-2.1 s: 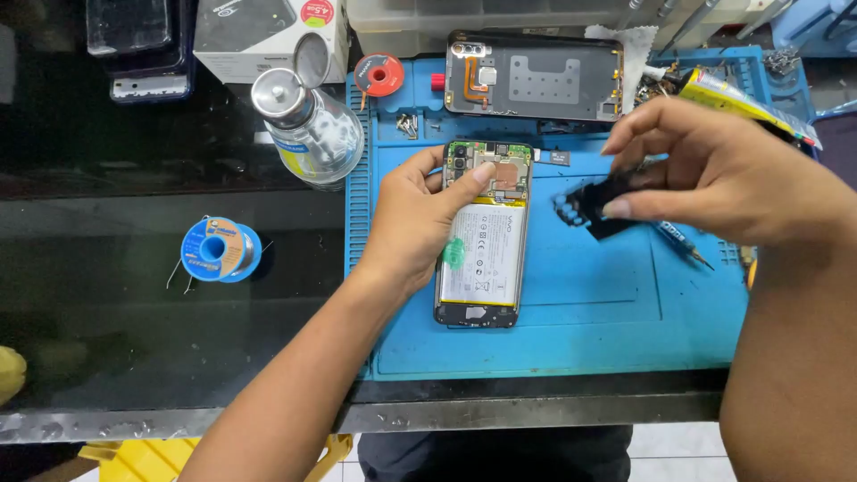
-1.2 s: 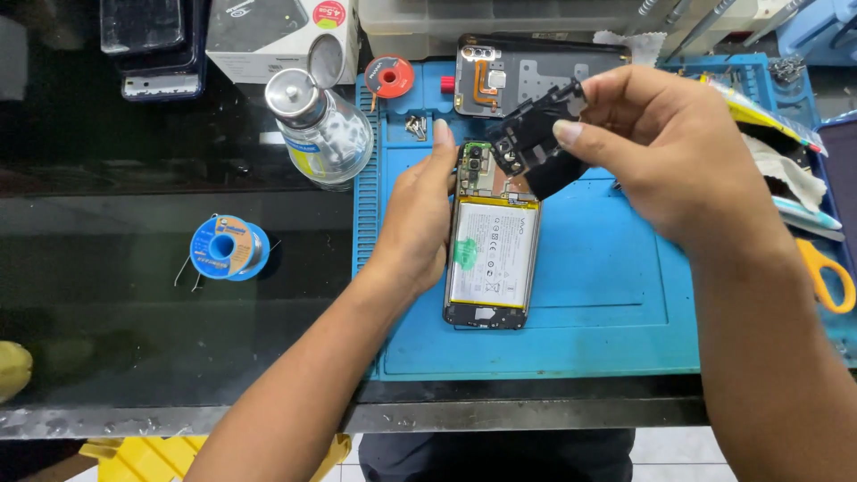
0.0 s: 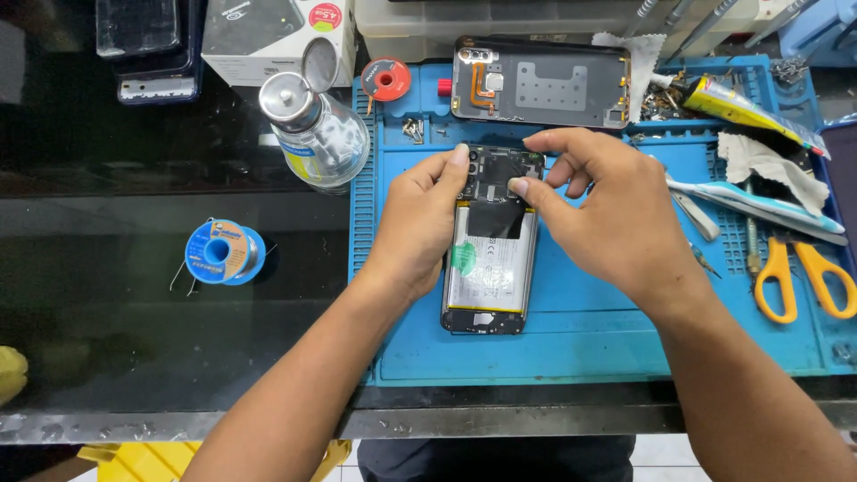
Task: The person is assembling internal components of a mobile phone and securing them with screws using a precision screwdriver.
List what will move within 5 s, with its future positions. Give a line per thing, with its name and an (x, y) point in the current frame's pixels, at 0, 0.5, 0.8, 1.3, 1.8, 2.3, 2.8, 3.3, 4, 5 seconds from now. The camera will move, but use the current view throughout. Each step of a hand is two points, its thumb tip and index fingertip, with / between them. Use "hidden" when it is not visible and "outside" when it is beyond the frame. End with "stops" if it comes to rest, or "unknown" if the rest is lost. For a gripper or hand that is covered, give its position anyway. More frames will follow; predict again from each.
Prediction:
opened smartphone with exposed battery: (491, 240) (492, 239) (494, 237) (494, 238) (495, 240) (496, 239) (504, 228) (521, 218) (555, 273) (563, 268)
black motherboard cover plate: (503, 182) (503, 182) (506, 188) (508, 189) (508, 189) (505, 186) (488, 173) (484, 189) (505, 267) (513, 267)
left hand: (464, 148)/(490, 171) (484, 145)/(501, 158) (505, 171)/(499, 153) (507, 173)/(504, 159) (503, 172)/(500, 159) (518, 194)/(497, 164) (503, 173)/(473, 157) (490, 178)/(453, 172) (500, 262)/(472, 217) (485, 299)/(492, 273)
right hand: (520, 186)/(526, 146) (524, 167)/(520, 150) (523, 150)/(510, 140) (544, 131)/(508, 145) (533, 169)/(519, 150) (535, 171)/(518, 148) (539, 158)/(534, 109) (527, 297)/(565, 143) (578, 325)/(565, 212) (632, 226)/(662, 175)

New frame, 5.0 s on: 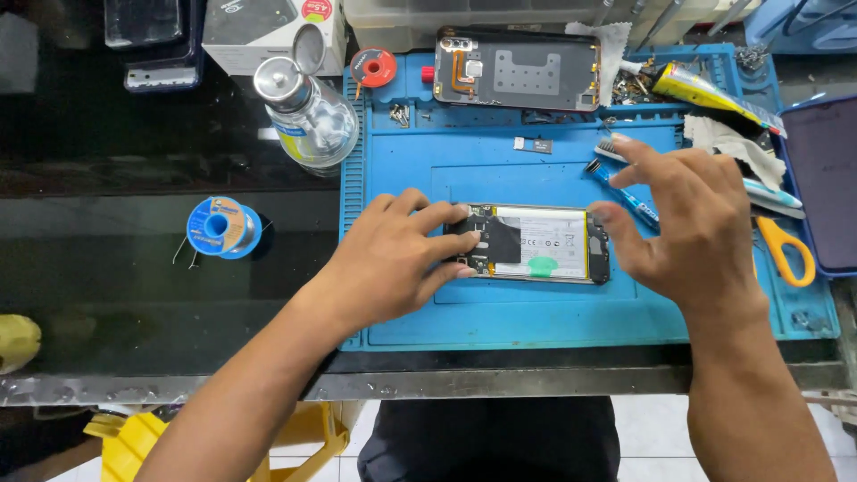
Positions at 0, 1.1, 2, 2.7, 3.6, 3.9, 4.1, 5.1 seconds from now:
blue precision screwdriver: (629, 201) (771, 134) (637, 81) (616, 14) (550, 30) (568, 31) (566, 44) (502, 104)
left hand: (464, 269)/(471, 244) (460, 288)/(472, 239) (479, 277)/(482, 235) (484, 267)/(482, 233) (488, 266)/(479, 231) (487, 261)/(480, 228) (480, 239)/(476, 208) (449, 184)/(440, 182)
right hand: (597, 198)/(621, 148) (766, 127)/(774, 95) (605, 100)/(689, 10) (575, 34)/outside (525, 48)/outside (544, 43)/outside (544, 55)/outside (479, 126)/(528, 24)

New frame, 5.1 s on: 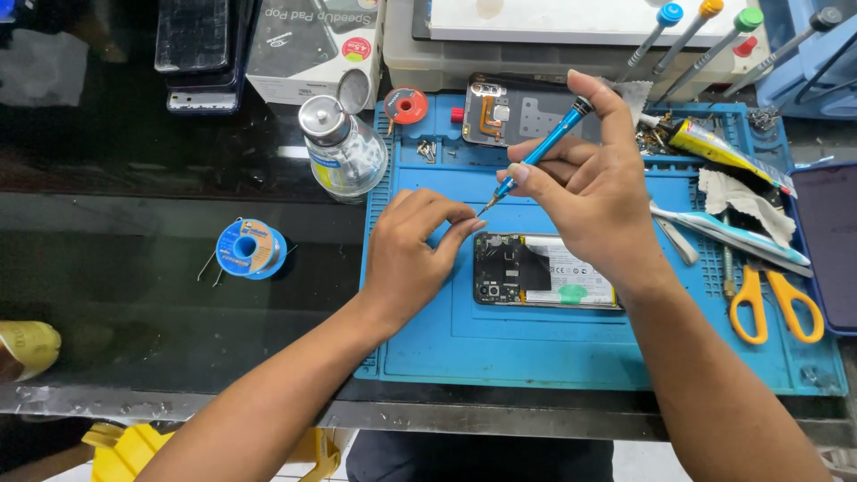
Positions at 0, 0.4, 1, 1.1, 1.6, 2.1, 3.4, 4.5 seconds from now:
blue precision screwdriver: (538, 153) (546, 150) (529, 158) (529, 158) (535, 155) (575, 152) (568, 185) (547, 201)
tiny screw: (477, 217) (476, 218) (474, 219) (474, 219) (479, 214) (514, 213) (521, 234) hidden
left hand: (480, 222)/(471, 219) (464, 219)/(463, 215) (478, 223)/(472, 217) (477, 223)/(471, 216) (481, 226)/(472, 198) (512, 311)/(506, 264) (524, 341)/(515, 261) (525, 339)/(515, 260)
right hand: (515, 172)/(567, 83) (526, 164)/(574, 87) (507, 176)/(553, 92) (507, 177)/(552, 94) (510, 176)/(560, 89) (542, 178)/(606, 80) (544, 206)/(595, 124) (525, 227)/(550, 162)

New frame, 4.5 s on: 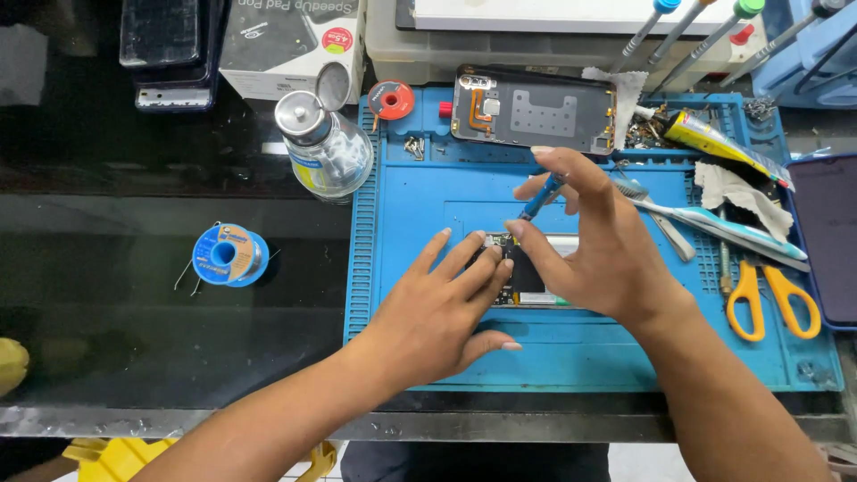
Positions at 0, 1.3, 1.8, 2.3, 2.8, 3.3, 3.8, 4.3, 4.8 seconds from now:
blue precision screwdriver: (538, 202) (540, 200) (538, 201) (540, 201) (537, 201) (691, 132) (690, 75) (657, 68) (653, 62)
left hand: (517, 346)/(506, 263) (523, 349)/(504, 271) (524, 351)/(505, 274) (525, 352)/(507, 269) (526, 352)/(504, 270) (527, 365)/(502, 275) (522, 321)/(507, 250) (564, 343)/(574, 260) (621, 373)/(610, 268)
right hand: (515, 230)/(541, 162) (513, 223)/(548, 164) (513, 227)/(545, 163) (510, 226)/(543, 164) (516, 222)/(542, 157) (644, 145)/(755, 59) (641, 89)/outside (616, 78)/outside (616, 74)/outside

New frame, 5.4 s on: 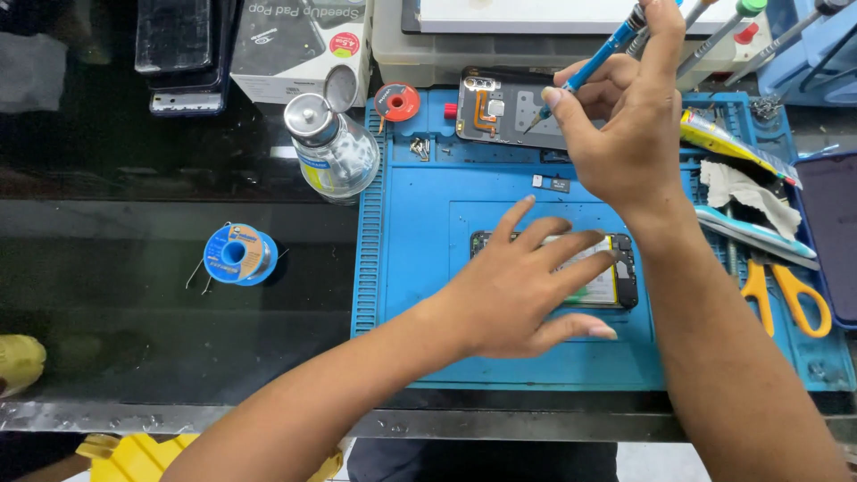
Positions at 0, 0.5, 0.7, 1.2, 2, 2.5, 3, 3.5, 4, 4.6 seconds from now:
blue precision screwdriver: (591, 67) (590, 76) (597, 82) (557, 120) (556, 120) (553, 123) (548, 126) (549, 126) (514, 163) (503, 172)
tiny screw: hidden hidden hidden (489, 188) (488, 192) (488, 193) (488, 193) (488, 193) (488, 231) (484, 233)
left hand: (607, 334)/(610, 261) (469, 172)/(470, 148) (488, 182)/(484, 159) (502, 198)/(488, 186) (496, 195)/(478, 202) (497, 196)/(480, 203) (498, 198)/(480, 204) (495, 200)/(481, 198) (460, 254)/(448, 251) (453, 294)/(459, 299)
right hand: (554, 89)/(631, 3) (555, 97)/(625, 7) (562, 101)/(642, 11) (528, 139)/(596, 38) (521, 143)/(594, 38) (515, 147)/(592, 38) (509, 153)/(580, 44) (512, 152)/(581, 44) (486, 197)/(514, 99) (479, 206)/(499, 107)

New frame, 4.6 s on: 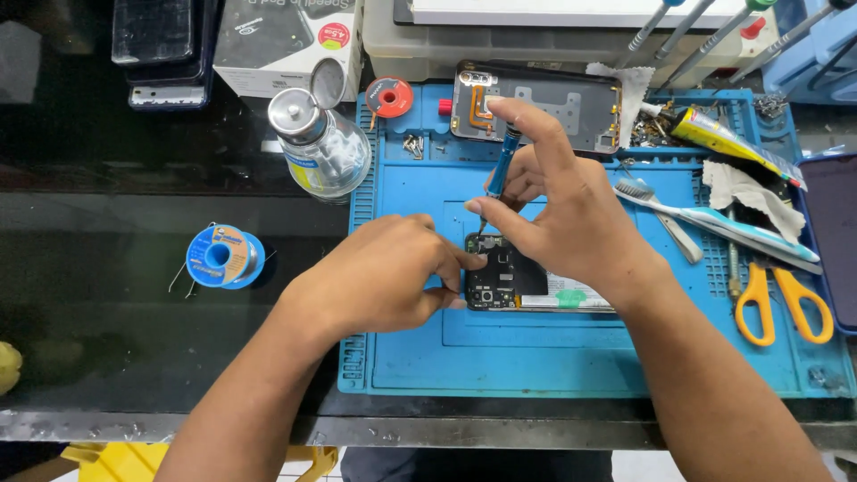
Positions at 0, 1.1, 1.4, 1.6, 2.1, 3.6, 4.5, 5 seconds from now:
blue precision screwdriver: (499, 174) (497, 198) (493, 201) (494, 201) (496, 199) (497, 198) (492, 201) (525, 187)
left hand: (447, 300)/(453, 305) (457, 297)/(454, 297) (458, 300)/(453, 298) (456, 300)/(452, 298) (456, 301)/(451, 297) (455, 299)/(450, 297) (455, 300)/(452, 297) (471, 294)/(468, 290)
right hand: (475, 209)/(496, 106) (472, 220)/(481, 160) (485, 231)/(477, 174) (479, 231)/(477, 168) (479, 226)/(482, 164) (475, 229)/(491, 164) (480, 229)/(474, 166) (492, 212)/(526, 137)

